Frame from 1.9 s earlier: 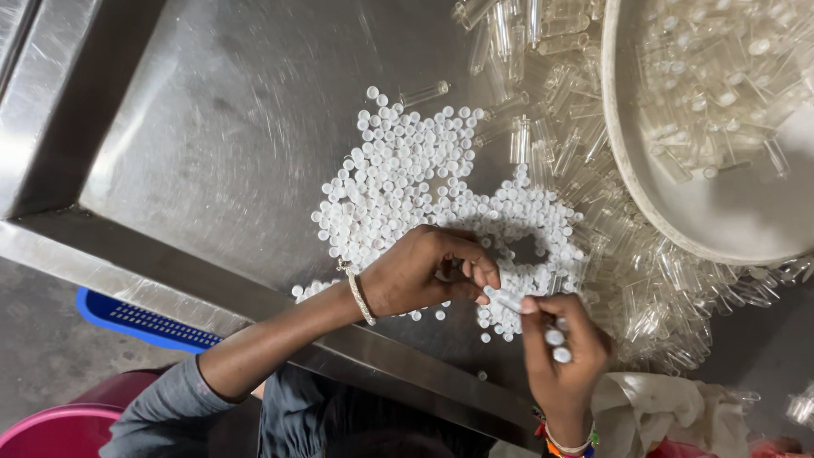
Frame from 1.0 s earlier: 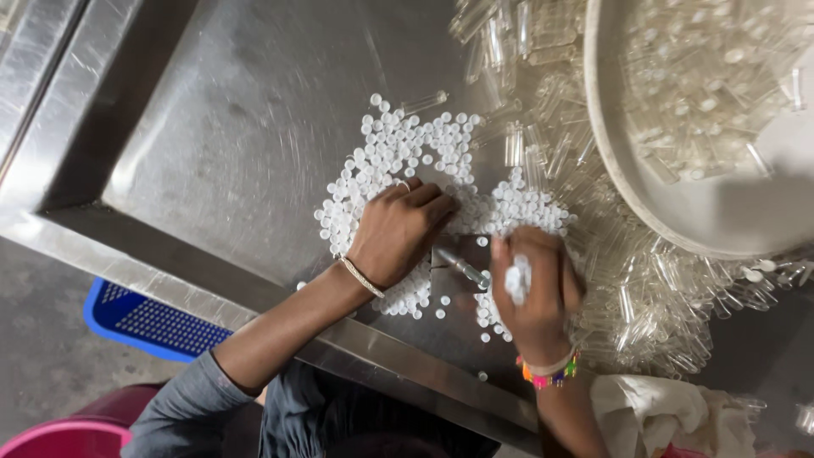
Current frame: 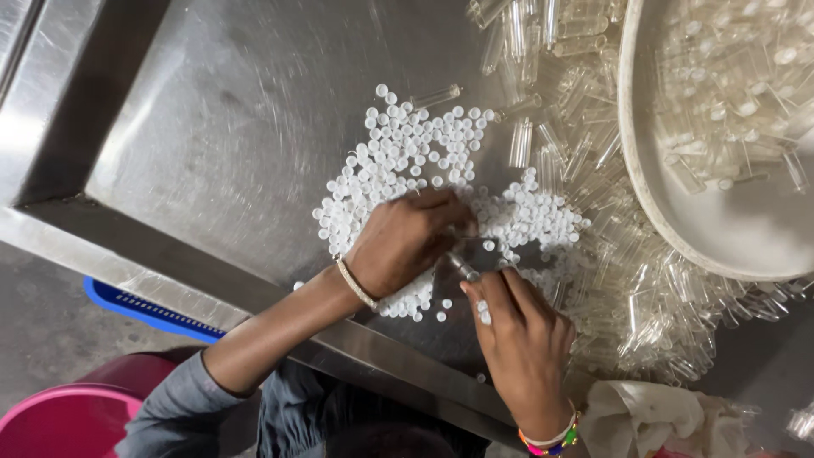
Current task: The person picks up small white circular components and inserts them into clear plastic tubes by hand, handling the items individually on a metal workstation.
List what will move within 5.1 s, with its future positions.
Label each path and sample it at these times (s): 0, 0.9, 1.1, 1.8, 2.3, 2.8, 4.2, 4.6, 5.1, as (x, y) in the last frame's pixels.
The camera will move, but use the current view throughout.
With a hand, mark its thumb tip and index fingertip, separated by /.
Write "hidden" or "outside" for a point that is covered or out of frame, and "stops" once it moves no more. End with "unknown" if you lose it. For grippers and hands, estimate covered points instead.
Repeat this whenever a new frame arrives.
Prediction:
bunch of clear tubes with white inserts: (485, 310) (471, 171) (560, 287) (481, 293) (550, 251) (539, 280) (570, 189) (546, 303) (546, 343)
clear plastic tube: (436, 97) (451, 138) (520, 253) (456, 263) hidden hidden hidden hidden hidden
left hand: (452, 245)/(465, 225) (491, 289)/(501, 278) (478, 295)/(490, 292) (450, 241)/(482, 216) (458, 241)/(464, 231) (481, 299)/(496, 289) (449, 234)/(464, 224) (450, 235)/(461, 223) (485, 267)/(476, 249)
right hand: (466, 290)/(484, 290) (460, 158)/(459, 135) (528, 271)/(535, 252) (469, 262)/(489, 271) (513, 213)/(535, 225) (514, 260)/(521, 241) (566, 165)/(572, 157) (517, 281)/(526, 269) (515, 322)/(528, 308)

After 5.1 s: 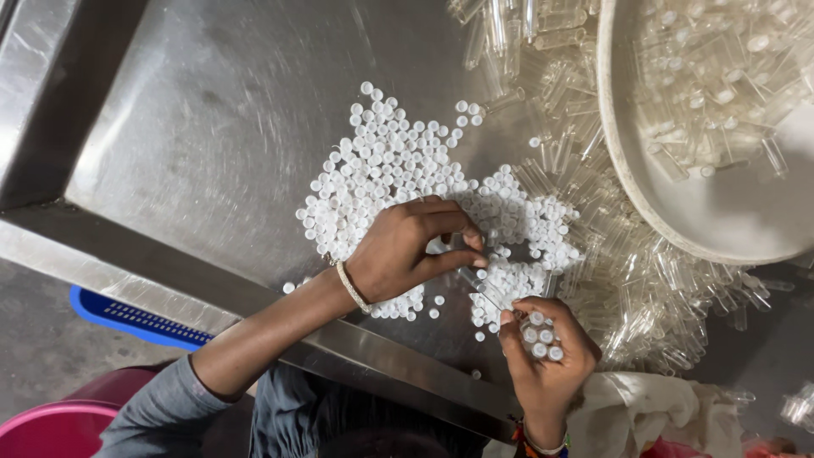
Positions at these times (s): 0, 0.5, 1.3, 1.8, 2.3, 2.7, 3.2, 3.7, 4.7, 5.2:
bunch of clear tubes with white inserts: (541, 337) (565, 343) (491, 298) (550, 211) (568, 337) (548, 336) (566, 267) (562, 330) (523, 332) (526, 242)
left hand: (480, 263)/(472, 246) (474, 284)/(485, 280) (463, 258)/(486, 239) (458, 242)/(479, 230) (486, 285)/(493, 277) (436, 224)/(450, 215) (442, 227)/(459, 216) (476, 289)/(489, 273) (458, 254)/(462, 238) (470, 286)/(484, 282)
right hand: (510, 317)/(523, 303) (522, 314)/(538, 305) (475, 266)/(492, 278) (542, 203)/(550, 182) (522, 297)/(541, 287) (506, 320)/(517, 309) (532, 264)/(537, 254) (521, 294)/(541, 288) (493, 269)/(514, 274) (498, 216)/(503, 199)

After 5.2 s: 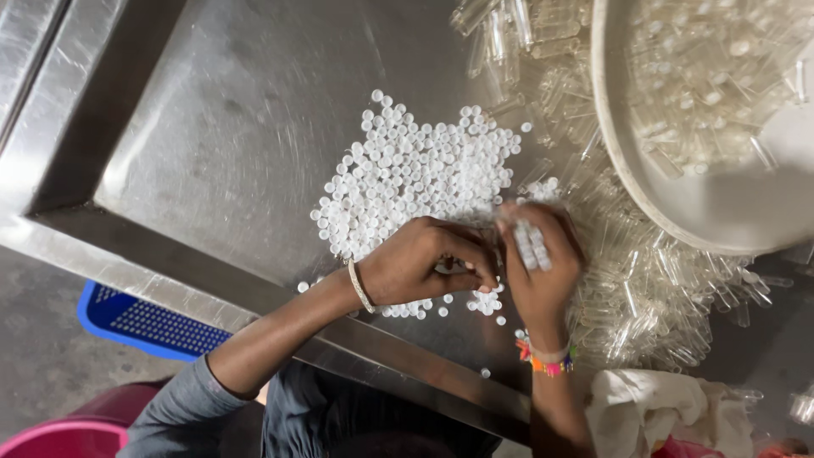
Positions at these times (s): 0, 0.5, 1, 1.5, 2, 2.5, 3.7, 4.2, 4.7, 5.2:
bunch of clear tubes with white inserts: (532, 244) (510, 318) (533, 330) (523, 321) (515, 313) (545, 351) (542, 366) (515, 338) (645, 359) hidden
left hand: (478, 287)/(492, 282) (465, 269)/(482, 253) (455, 222)/(471, 210) (483, 247)/(496, 229) (445, 272)/(461, 264) (446, 282)/(465, 269) (458, 287)/(470, 270) (477, 258)/(491, 244) (477, 248)/(484, 235) (472, 247)/(484, 234)
right hand: (504, 219)/(510, 203) (478, 293)/(493, 289) (492, 287)/(516, 285) (529, 215)/(523, 193) (500, 299)/(509, 284) (518, 330)/(532, 323) (513, 339)/(532, 333) (485, 305)/(503, 303) (643, 319)/(669, 291) (534, 167)/(527, 128)

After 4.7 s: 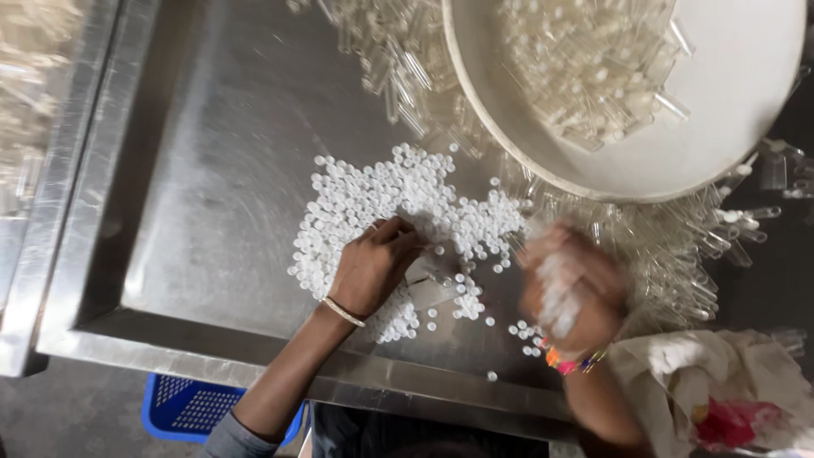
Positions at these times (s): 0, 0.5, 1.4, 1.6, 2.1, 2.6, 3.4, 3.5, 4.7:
bunch of clear tubes with white inserts: hidden hidden (446, 278) (449, 280) (435, 181) (422, 187) (487, 275) (491, 280) (494, 240)
left hand: (416, 255)/(419, 242) (413, 256)/(420, 242) (412, 266)/(419, 241) (402, 246)/(415, 225) (391, 228)/(396, 212) (394, 230)/(403, 209) (421, 255)/(426, 239) (424, 266)/(430, 251) (399, 214)/(398, 204)
right hand: (541, 260)/(552, 229) (433, 173)/(409, 146) (429, 279)/(432, 259) (426, 278)/(430, 262) (436, 183)/(425, 157) (424, 195)/(423, 173) (464, 262)/(473, 272) (464, 268)/(472, 277) (464, 217)/(468, 223)

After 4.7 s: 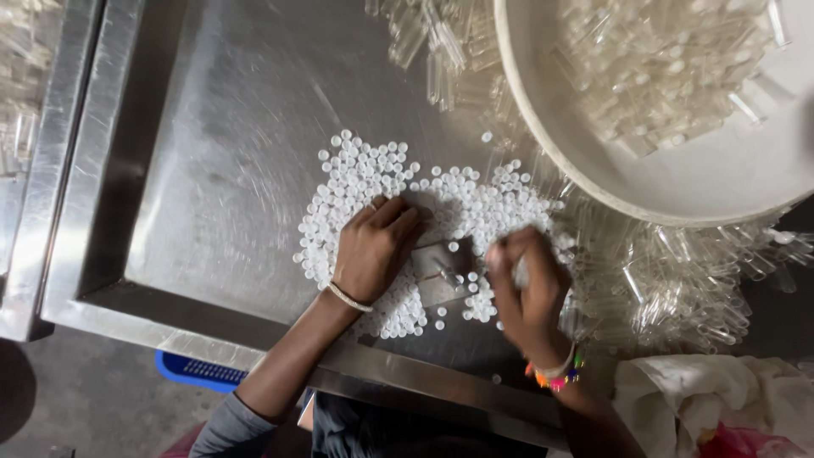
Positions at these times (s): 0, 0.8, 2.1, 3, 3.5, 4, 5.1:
bunch of clear tubes with white inserts: (520, 272) (453, 218) (513, 277) (469, 299) (448, 310) hidden (500, 301)
left hand: (418, 229)/(419, 217) (453, 310)/(459, 292) (419, 239)/(425, 230) (440, 292)/(447, 264) (416, 257)/(433, 237) (424, 251)/(446, 229) (445, 304)/(446, 288)
right hand: (490, 243)/(493, 249) (458, 229)/(466, 199) (490, 237)/(499, 241) (450, 294)/(466, 286) (433, 290)/(448, 289) (528, 184)/(523, 145) (478, 287)/(485, 289)

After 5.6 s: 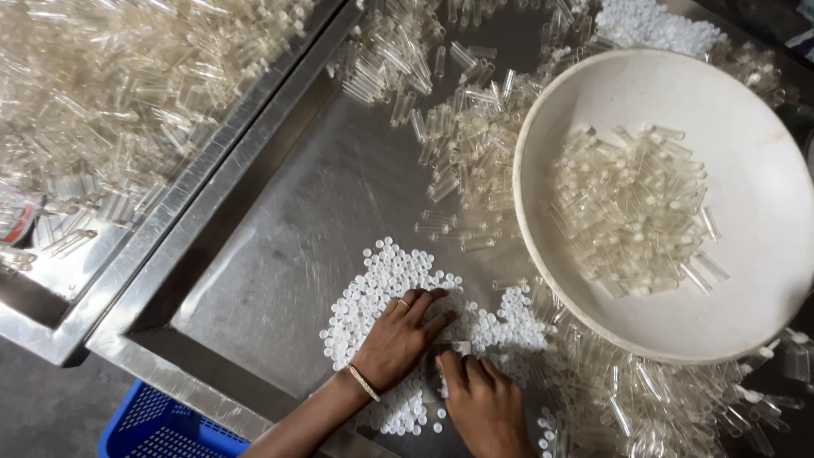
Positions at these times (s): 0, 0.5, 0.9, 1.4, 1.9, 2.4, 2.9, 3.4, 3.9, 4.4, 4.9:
bunch of clear tubes with white inserts: (444, 385) (565, 341) (547, 340) (547, 345) (505, 357) (493, 402) (500, 404) (455, 386) (522, 328) (514, 363) (536, 419)
left hand: (438, 340)/(451, 311) (428, 325)/(441, 310) (455, 352)/(457, 341) (464, 376)/(474, 369) (464, 390)/(469, 374) (465, 390)/(471, 371) (469, 390)/(470, 375) (453, 340)/(461, 322) (442, 332)/(457, 319) (474, 374)/(489, 361) (475, 380)/(474, 366)
right hand: (454, 368)/(456, 351) (565, 350)/(575, 321) (530, 328)/(539, 318) (558, 356)/(550, 322) (504, 365)/(506, 334) (474, 394)/(488, 371) (494, 402)/(488, 377) (465, 387)/(459, 370) (506, 311)/(514, 293) (495, 352)/(499, 330) (509, 395)/(517, 376)

